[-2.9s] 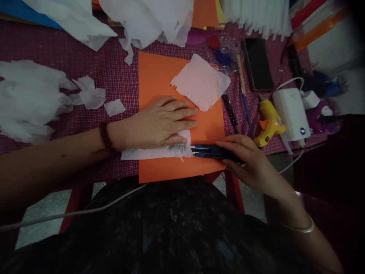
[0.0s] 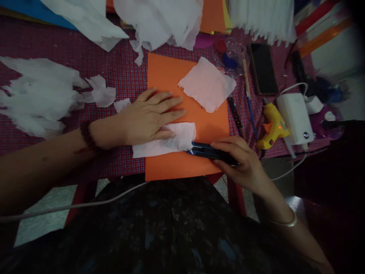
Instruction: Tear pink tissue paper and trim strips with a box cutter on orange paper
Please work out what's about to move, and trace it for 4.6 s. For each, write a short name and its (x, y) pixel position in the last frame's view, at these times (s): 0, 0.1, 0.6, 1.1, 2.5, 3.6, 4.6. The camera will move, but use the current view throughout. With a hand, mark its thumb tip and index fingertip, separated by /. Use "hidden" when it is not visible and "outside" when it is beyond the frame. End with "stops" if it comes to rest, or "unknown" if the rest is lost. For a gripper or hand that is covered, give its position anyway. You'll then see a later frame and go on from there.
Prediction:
blue and black box cutter: (210, 151) (206, 151) (202, 160) (205, 158) (190, 162) (176, 158) (171, 164)
right hand: (215, 157)/(207, 146) (212, 157)/(204, 146) (209, 164)/(202, 152) (213, 163)/(208, 151) (202, 170)/(195, 158) (189, 164)/(178, 151) (186, 169)/(177, 157)

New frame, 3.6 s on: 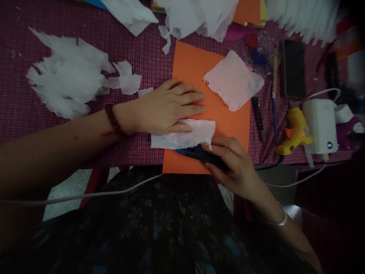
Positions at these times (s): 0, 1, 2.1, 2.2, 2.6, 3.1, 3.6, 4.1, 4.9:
blue and black box cutter: (199, 154) (195, 159) (211, 171) (236, 158) (238, 134) (245, 136) stops
pale pink tissue strip: (183, 136) (183, 136) (183, 136) (183, 136) (183, 136) (184, 135) (210, 147) (235, 141) (195, 152)
pale pink tissue strip: hidden hidden hidden hidden hidden hidden (180, 129) (183, 61) (177, 66)
left hand: (191, 128)/(202, 110) (194, 132)/(204, 110) (196, 112)/(205, 96) (193, 99)/(198, 95) (184, 120)/(179, 123) (180, 139)/(183, 125) (180, 128)/(182, 121) (201, 74)/(205, 54) (168, 142)/(176, 141)
right hand: (207, 161)/(200, 146) (203, 166)/(197, 153) (219, 190)/(222, 177) (236, 176)/(243, 165) (243, 149)/(245, 136) (200, 131)/(199, 129) (243, 139)/(247, 140) (253, 126)/(261, 116) (224, 155)/(230, 127)

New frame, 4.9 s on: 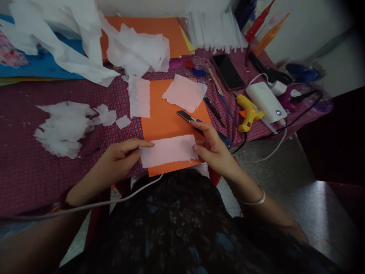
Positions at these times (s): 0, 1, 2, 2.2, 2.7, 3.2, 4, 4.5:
pale pink tissue strip: (169, 151) (177, 149) (173, 147) (173, 147) (171, 147) (177, 151) (173, 150) (163, 147)
left hand: (145, 150)/(154, 147) (167, 164)/(167, 158) (154, 147)/(145, 157) (153, 149)/(147, 154) (149, 149)/(156, 144) (156, 148)/(166, 140) (155, 159)/(159, 157) (142, 159)/(144, 156)
right hand: (191, 146)/(189, 124) (198, 148)/(194, 150) (198, 144)/(196, 146) (198, 144)/(195, 143) (196, 146)/(195, 146) (201, 150)/(198, 153) (192, 143)/(198, 134) (187, 143)/(182, 137)

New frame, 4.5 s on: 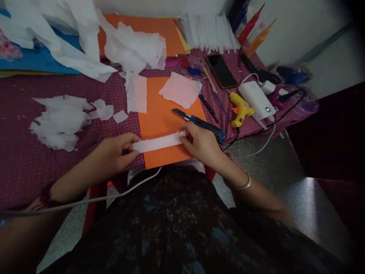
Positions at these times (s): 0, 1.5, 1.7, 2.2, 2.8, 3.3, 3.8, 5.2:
blue and black box cutter: (199, 123) (223, 131) (219, 132) (218, 133) (211, 134) (210, 137) (207, 140) (210, 145)
pale pink tissue strip: (160, 142) (169, 146) (168, 151) stops
left hand: (139, 152)/(141, 150) (179, 131)/(183, 132) (179, 132)/(185, 131) (180, 133)/(183, 137) (180, 135)/(185, 135) (186, 131)/(181, 135) (196, 132)/(200, 120) (198, 134)/(199, 121)
right hand: (183, 137)/(178, 131) (234, 133)/(225, 125) (230, 135)/(220, 128) (229, 135)/(217, 130) (222, 131)/(206, 131) (218, 138)/(204, 135) (217, 141)/(204, 136) (221, 150)/(208, 140)

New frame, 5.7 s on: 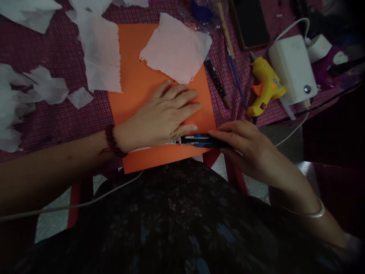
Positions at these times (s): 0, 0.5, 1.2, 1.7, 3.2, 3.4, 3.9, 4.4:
blue and black box cutter: (208, 141) (211, 143) (204, 141) (207, 155) (214, 150) (215, 148) (214, 142) (207, 140)
left hand: (197, 125)/(200, 107) (186, 129)/(192, 110) (181, 131)/(187, 112) (179, 132)/(189, 112) (172, 132)/(180, 116) (170, 135)/(179, 118) (169, 131)/(180, 118) (170, 130)/(178, 119)
right hand: (222, 146)/(204, 133) (226, 146)/(209, 137) (216, 144)/(199, 135) (218, 164)/(207, 151) (225, 159)/(216, 147) (224, 155)/(214, 142) (228, 148)/(211, 137) (220, 146)/(203, 135)

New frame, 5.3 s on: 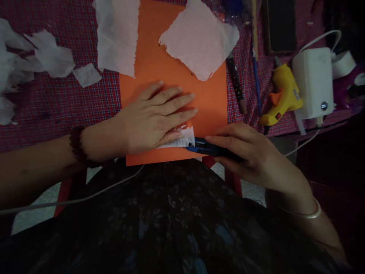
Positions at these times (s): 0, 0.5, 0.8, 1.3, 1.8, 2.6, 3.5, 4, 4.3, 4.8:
blue and black box cutter: (210, 148) (211, 158) (212, 153) (215, 151) (208, 150) (201, 159) (197, 152) (201, 152) (200, 152) (198, 149)
left hand: (183, 131)/(195, 111) (182, 129)/(194, 111) (185, 130)/(194, 112) (165, 129)/(177, 110) (166, 129)/(178, 110) (166, 128)/(178, 108) (158, 110)/(173, 108) (160, 132)/(172, 112) stops
right hand: (215, 156)/(199, 143) (222, 169)/(213, 152) (223, 161)/(210, 146) (227, 159)/(215, 144) (217, 155)/(199, 141) (211, 169)/(202, 157) (205, 157)/(190, 147) (210, 159)/(194, 143) (205, 158)/(194, 142) (203, 157)/(192, 139)

